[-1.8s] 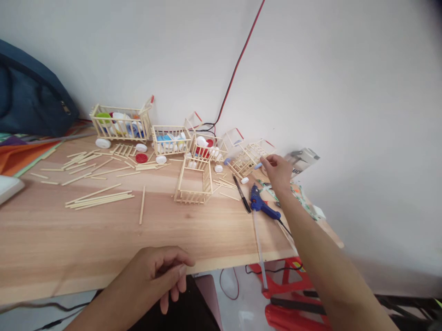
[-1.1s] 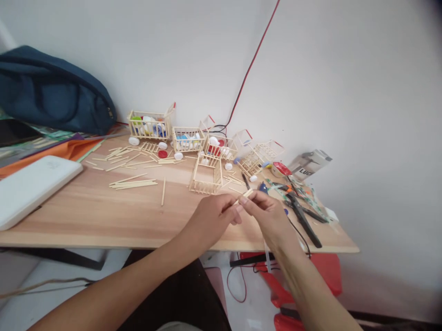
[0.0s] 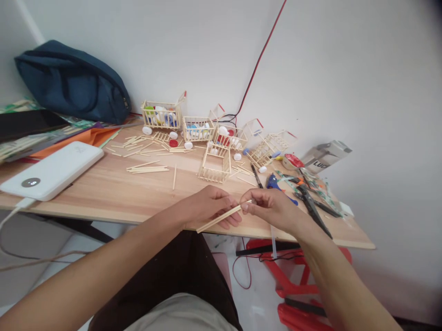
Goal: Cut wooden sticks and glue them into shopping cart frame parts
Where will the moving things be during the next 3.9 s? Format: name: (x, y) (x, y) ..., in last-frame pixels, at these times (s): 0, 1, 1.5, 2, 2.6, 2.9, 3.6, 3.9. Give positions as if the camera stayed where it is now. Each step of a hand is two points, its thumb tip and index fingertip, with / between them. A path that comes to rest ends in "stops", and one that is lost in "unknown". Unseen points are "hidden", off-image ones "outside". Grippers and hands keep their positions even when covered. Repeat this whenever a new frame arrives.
black cutting pliers: (311, 207) (317, 209) (315, 204) (363, 200) (232, 213) (231, 213) (265, 239) (259, 232)
pair of thin wooden sticks: (222, 217) (221, 204) (208, 211) (214, 192) (216, 193) (218, 193) (220, 194) (232, 206)
left hand: (245, 201)/(242, 215) (230, 204)/(225, 212) (227, 200)/(224, 207) (220, 177)/(223, 180) (231, 190)/(225, 190) (232, 187)/(224, 189) (231, 193)/(227, 201) (243, 205)/(234, 210)
right hand: (244, 206)/(244, 211) (310, 206)/(315, 204) (319, 215)/(320, 212) (342, 218)/(345, 202) (226, 225)/(238, 214) (223, 224)/(234, 216) (275, 240)/(252, 242) (268, 242)/(250, 245)

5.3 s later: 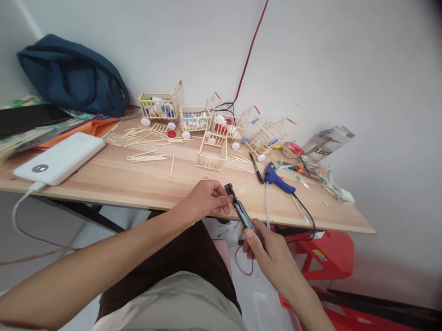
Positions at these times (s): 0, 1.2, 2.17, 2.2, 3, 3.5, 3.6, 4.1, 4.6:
black cutting pliers: (241, 211) (245, 212) (247, 221) (246, 221) (240, 218) (241, 215) (241, 214) (240, 218) (241, 214)
left hand: (240, 199)/(228, 202) (229, 206)/(227, 212) (227, 213)/(226, 220) (227, 213)/(226, 220) (220, 208)/(219, 217) (224, 206)/(222, 213) (224, 206)/(222, 213) (227, 206)/(221, 214) (225, 203)/(222, 211)
right hand: (245, 230)/(243, 235) (246, 229)/(251, 246) (240, 235)/(254, 253) (240, 235)/(254, 253) (234, 231)/(245, 250) (235, 227)/(250, 244) (235, 228)/(250, 244) (235, 229)/(247, 248) (235, 225)/(250, 244)

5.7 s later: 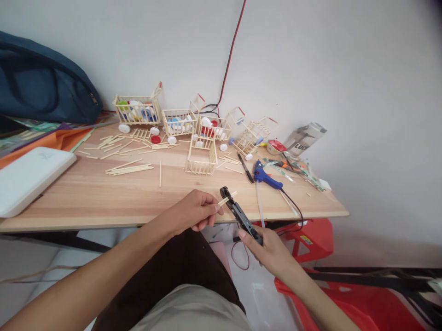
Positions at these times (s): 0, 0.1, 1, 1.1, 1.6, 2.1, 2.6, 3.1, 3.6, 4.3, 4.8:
black cutting pliers: (240, 215) (240, 216) (242, 221) (241, 218) (234, 223) (239, 222) (240, 219) (240, 215) (240, 213) (235, 208) (228, 177)
pair of thin wooden sticks: (220, 204) (222, 204) (226, 201) (225, 201) (216, 196) (211, 194) (210, 194) (210, 193) (214, 193) (208, 188) (190, 171)
left hand: (222, 208)/(221, 216) (224, 209)/(223, 216) (225, 205)/(220, 217) (224, 204)/(219, 217) (209, 197)/(209, 203) (214, 194)/(209, 196) (216, 198)/(207, 195) (215, 201)/(205, 193) (219, 201)/(208, 194) (213, 196)/(204, 190) (207, 169)/(202, 169)
right hand: (238, 232)/(248, 245) (237, 231)/(251, 246) (236, 233)/(242, 251) (236, 233)/(243, 250) (230, 229)/(228, 251) (241, 236)/(230, 238) (241, 230)/(238, 241) (242, 227)/(240, 245) (242, 226)/(242, 248) (234, 219)/(233, 232) (226, 193)/(234, 206)

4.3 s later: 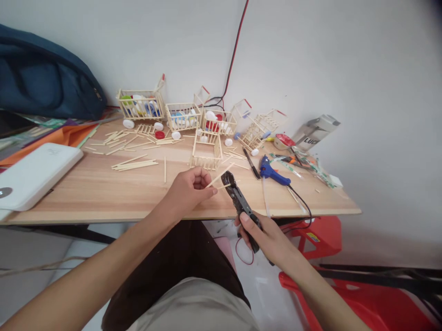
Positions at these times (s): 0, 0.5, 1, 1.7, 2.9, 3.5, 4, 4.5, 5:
black cutting pliers: (240, 204) (234, 173) (222, 172) (237, 174) (246, 178) (243, 178) (244, 179) (238, 176) (239, 158)
pair of thin wooden sticks: (213, 184) (194, 166) (191, 160) (197, 165) (175, 146) (168, 152) (173, 143) (170, 157) (188, 177)
single thin wooden stick: (165, 171) (165, 171) (165, 171) (165, 171) hidden (163, 171) (167, 166) (172, 159) (191, 182)
left hand: (218, 192)/(209, 186) (212, 165)/(207, 164) (201, 163)/(204, 171) (211, 167)/(212, 174) (176, 153)/(179, 152) (181, 145)/(180, 145) (182, 139)/(179, 137) (177, 159)/(179, 162) (200, 183)/(199, 192)
right hand: (240, 215)/(238, 228) (232, 189)/(239, 203) (220, 186)/(224, 199) (237, 188)/(242, 205) (244, 187)/(238, 200) (241, 188)/(233, 199) (242, 189)/(236, 201) (236, 187)/(229, 200) (224, 175)/(219, 178)

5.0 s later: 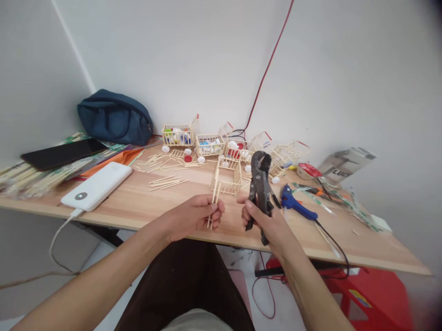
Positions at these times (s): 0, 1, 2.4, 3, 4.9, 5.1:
black cutting pliers: (260, 187) (264, 183) (256, 228) (252, 227) hidden (330, 199)
pair of thin wooden sticks: (213, 200) (240, 217) (225, 226) (222, 228) (197, 181) (200, 185)
single thin wooden stick: (215, 204) (239, 220) (226, 228) (223, 230) hidden hidden
left hand: (224, 206)/(222, 214) (238, 236)/(245, 243) (239, 221)/(237, 233) (237, 225)/(234, 235) (202, 184)/(198, 191) (201, 186)/(195, 193)
right hand: (245, 202)/(240, 203) (246, 197)/(253, 209) (267, 237)/(257, 254) (263, 243)/(253, 249) unknown

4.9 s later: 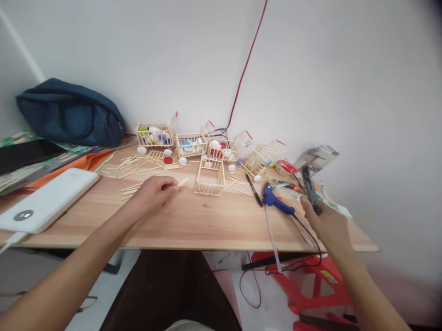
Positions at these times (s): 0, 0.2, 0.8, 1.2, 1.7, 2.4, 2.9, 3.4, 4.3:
black cutting pliers: hidden (305, 195) (299, 201) (297, 201) (276, 187) (276, 187) (276, 187) (276, 187) hidden
pair of thin wooden sticks: (177, 186) (180, 191) (181, 202) (183, 203) (181, 207) stops
wooden stick basket frame: (210, 177) (210, 177) (210, 177) (210, 177) (210, 177) (210, 178) (212, 178) (209, 176) (131, 156)
left hand: (182, 189)/(178, 196) (181, 191)/(174, 199) (185, 197)/(183, 202) (180, 199)/(178, 202) (175, 200)/(179, 200) (168, 201)/(173, 205) (165, 199)/(172, 202) (160, 197)/(165, 202) unknown

